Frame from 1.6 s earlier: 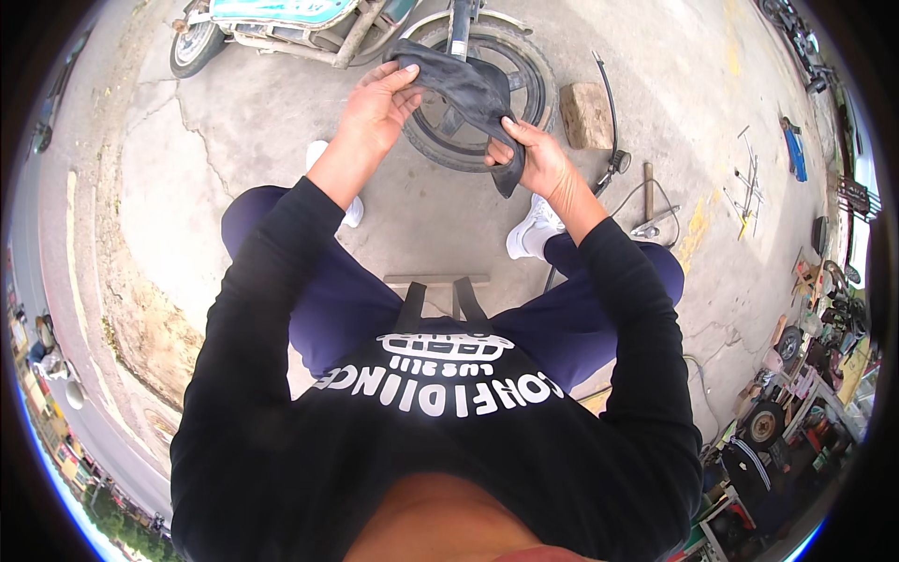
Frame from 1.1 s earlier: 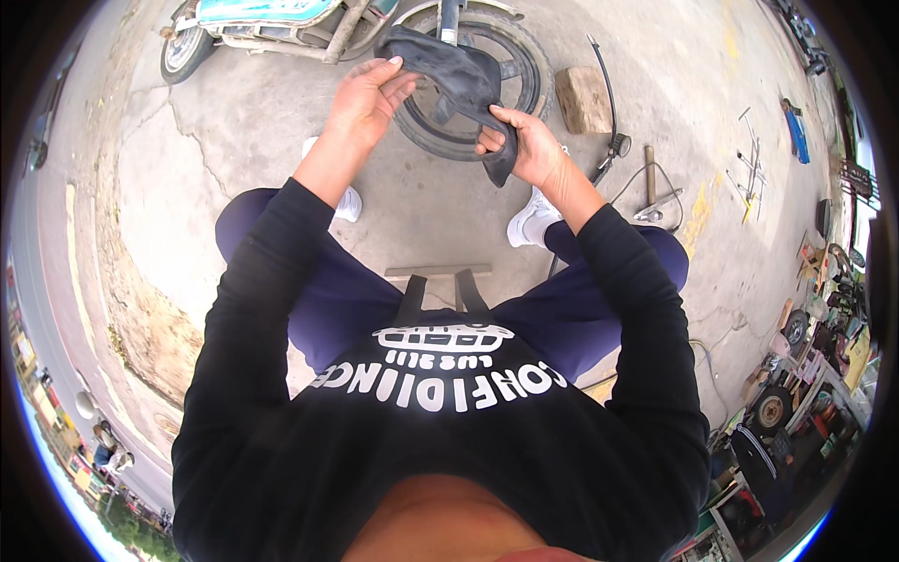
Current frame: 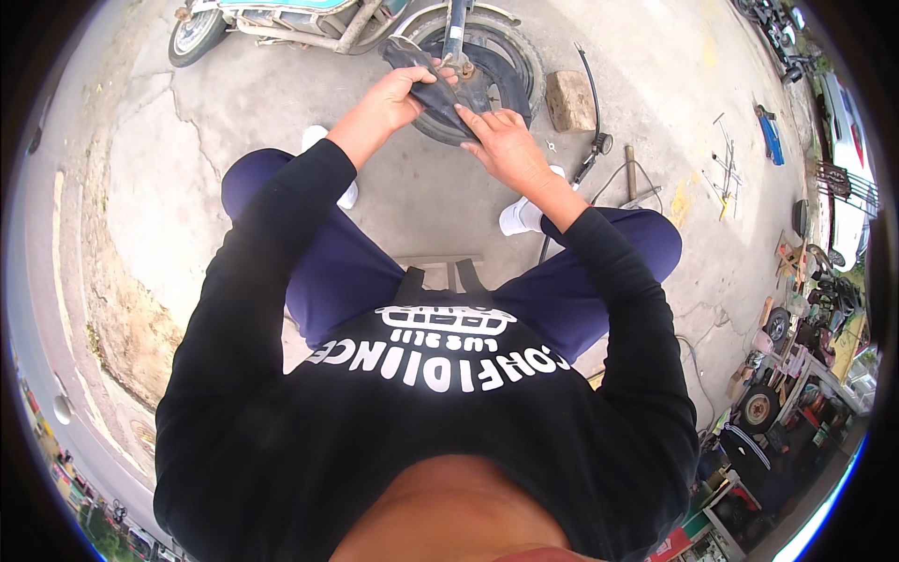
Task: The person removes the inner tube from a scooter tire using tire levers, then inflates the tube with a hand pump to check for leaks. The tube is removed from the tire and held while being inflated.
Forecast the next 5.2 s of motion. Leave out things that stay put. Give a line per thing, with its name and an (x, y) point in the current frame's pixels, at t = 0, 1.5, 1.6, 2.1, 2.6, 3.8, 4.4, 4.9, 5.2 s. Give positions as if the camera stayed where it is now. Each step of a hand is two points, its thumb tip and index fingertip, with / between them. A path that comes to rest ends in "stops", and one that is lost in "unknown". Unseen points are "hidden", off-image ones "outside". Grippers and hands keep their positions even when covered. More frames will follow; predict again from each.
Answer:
black rubber inner tube: (452, 101) (499, 133) (498, 133) (494, 136) (512, 111) (460, 132) (463, 135) stops
small metal valve core tool: (552, 146) hidden (554, 153) (547, 135) (536, 107) hidden (490, 82) (477, 78) (476, 79)
left hand: (434, 74)/(439, 63) (445, 102)/(449, 101) (444, 102)/(447, 102) (445, 104)/(443, 102) (469, 99)/(470, 102) (456, 92)/(458, 88) stops
right hand: (471, 143)/(458, 109) (538, 154)/(537, 149) (538, 155)/(538, 150) (554, 154)/(557, 159) (540, 107)/(536, 106) (467, 92)/(470, 94) (500, 67)/(491, 55) (488, 65)/(476, 54) (486, 65)/(475, 57)

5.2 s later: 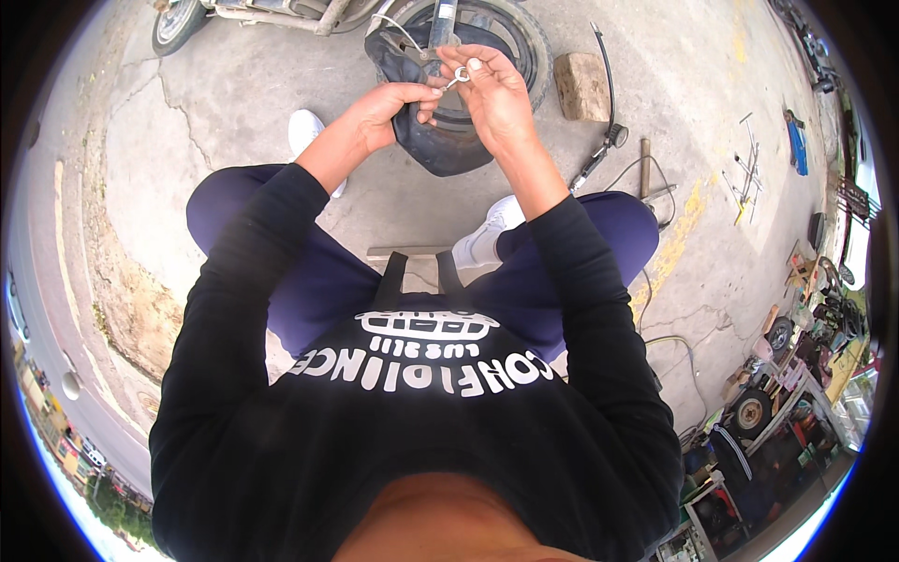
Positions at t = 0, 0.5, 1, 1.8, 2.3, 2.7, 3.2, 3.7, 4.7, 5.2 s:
black rubber inner tube: (447, 145) (448, 145) (447, 145) (443, 146) (442, 145) (439, 147) (434, 150) (420, 147) (481, 69) (484, 99)
small metal valve core tool: (461, 76) (457, 76) (458, 89) (457, 93) (455, 97) (453, 101) (454, 106) (442, 110) (439, 99) (533, 98)
left hand: (436, 89)/(445, 87) (436, 87)/(436, 88) (441, 93)/(443, 90) (443, 95)/(441, 92) (443, 98)/(442, 96) (443, 102)/(440, 100) (440, 106)/(438, 104) (434, 112)/(433, 109) (430, 103)/(429, 100) (437, 102)/(434, 100)
right hand: (473, 59)/(460, 49) (466, 70)/(449, 60) (477, 83)/(462, 76) (468, 81)/(467, 75) (464, 91)/(461, 83) (469, 92)/(466, 88) (463, 99)/(466, 92) (447, 119)/(451, 107) (450, 100)/(459, 101) (598, 104)/(593, 106)

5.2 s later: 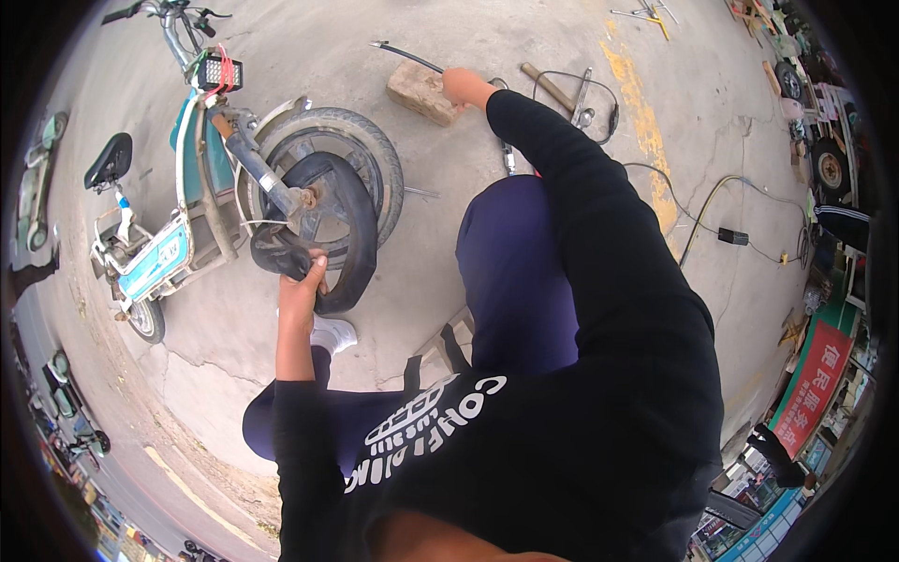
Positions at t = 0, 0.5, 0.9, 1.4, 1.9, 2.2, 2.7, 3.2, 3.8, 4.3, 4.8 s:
black rubber inner tube: (351, 214) (364, 224) (368, 229) (358, 218) (348, 202) (345, 206) (338, 200) stops
small metal valve core tool: (389, 161) (444, 100) stops
tire inflator with gauge and black hose: (499, 87) (499, 87) (499, 87) (499, 87) (493, 129) (475, 118) (440, 140) (450, 135) (457, 135) (471, 133) (469, 146)
left hand: (323, 257)/(323, 253) (327, 240)/(329, 237) (337, 234)/(340, 233) (336, 236)/(338, 237) (333, 236)/(337, 236) (335, 234)/(340, 229) (359, 228)/(359, 223) (363, 231)/(364, 236) (369, 238)/(365, 238) (376, 228)/(368, 233) (370, 230)/(364, 236)
right hand: (449, 91)/(450, 95) (489, 159)/(487, 158) (550, 207)/(545, 208) (492, 119)/(494, 118) (421, 48)/(417, 30) (466, 114)/(461, 105) (390, 206)/(367, 184) (393, 208)/(381, 198) (390, 226)/(380, 215) (385, 227)/(374, 212) (471, 179)/(495, 170)

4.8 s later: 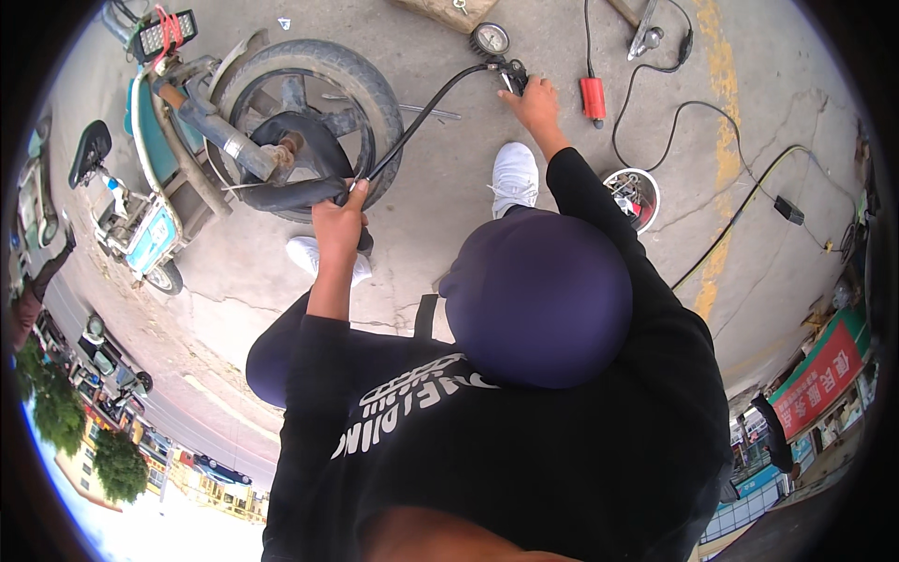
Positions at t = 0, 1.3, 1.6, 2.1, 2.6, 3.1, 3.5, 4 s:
black rubber inner tube: (320, 157) (342, 159) (406, 142) (420, 149) (430, 156) (424, 147) (417, 140) (427, 143)
tire inflator with gauge and black hose: (496, 55) (475, 72) (477, 70) (486, 66) stops
left hand: (364, 182)/(359, 185) (368, 217)/(381, 219) (372, 211)/(387, 211) (376, 204)/(391, 205) (380, 209)/(390, 219) (385, 214)/(398, 223) (390, 215)/(401, 228) (391, 217)/(403, 229)
right hand: (499, 94)/(530, 83) (479, 104)/(501, 83) (485, 102)/(502, 86) (491, 105)/(505, 75) stops

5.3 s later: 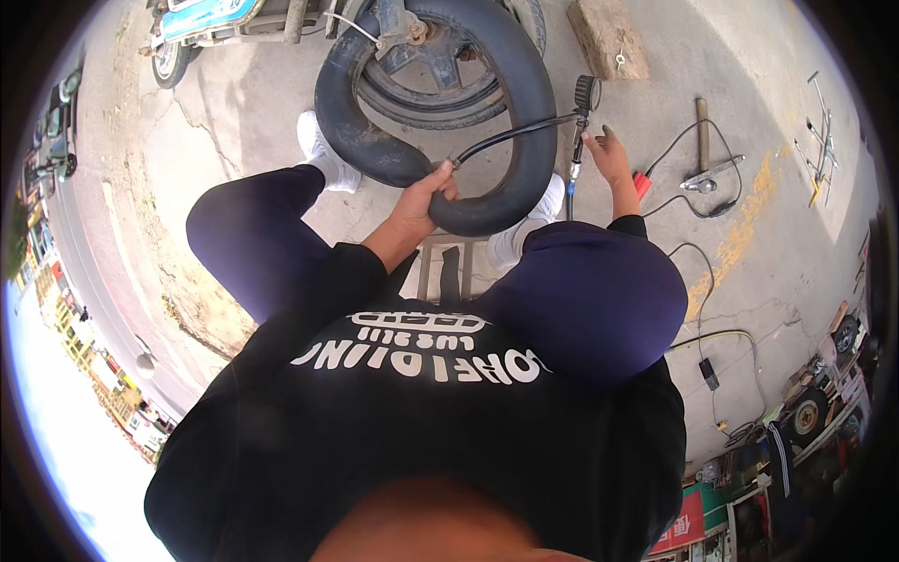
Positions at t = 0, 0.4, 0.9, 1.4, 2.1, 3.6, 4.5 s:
black rubber inner tube: (528, 110) (532, 88) (528, 143) (533, 131) (498, 189) (375, 21) (345, 14)
tire inflator with gauge and black hose: (584, 107) (586, 107) (608, 131) (674, 123) (657, 117) stops
left hand: (447, 162)/(449, 174) (444, 159)/(447, 169) (416, 178)/(425, 170) (387, 183)/(409, 175) (330, 173)/(389, 156) (328, 86)/(307, 43) (331, 61)/(322, 25)
right hand: (589, 133)/(603, 124) (473, 156)/(462, 129) (582, 89)/(586, 73) (665, 28)/(678, 16) (545, 143)/(534, 84) (448, 65)/outside (411, 33)/outside

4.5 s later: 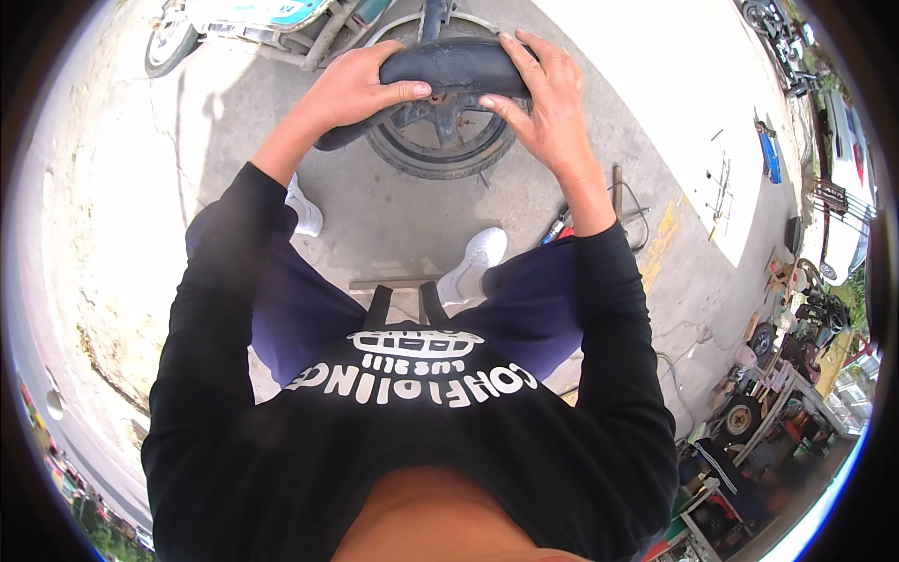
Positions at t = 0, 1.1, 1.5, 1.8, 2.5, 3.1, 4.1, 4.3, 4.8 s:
black rubber inner tube: (449, 65) (460, 190) (449, 210) (442, 216) (484, 184) (452, 166) (426, 148) stops
left hand: (430, 93)/(408, 63) (426, 219)/(439, 171) (416, 233)/(436, 187) (410, 241)/(432, 194) (385, 257)/(418, 211) (391, 251)/(418, 216) (392, 250)/(412, 229) stops
right hand: (489, 96)/(506, 42) (490, 210)/(482, 153) (488, 228)/(464, 201) (480, 234)/(466, 213) (534, 156)/(502, 152) (490, 150)/(465, 145) (426, 169)/(440, 146) (434, 163)/(437, 147) (459, 133)/(432, 149)

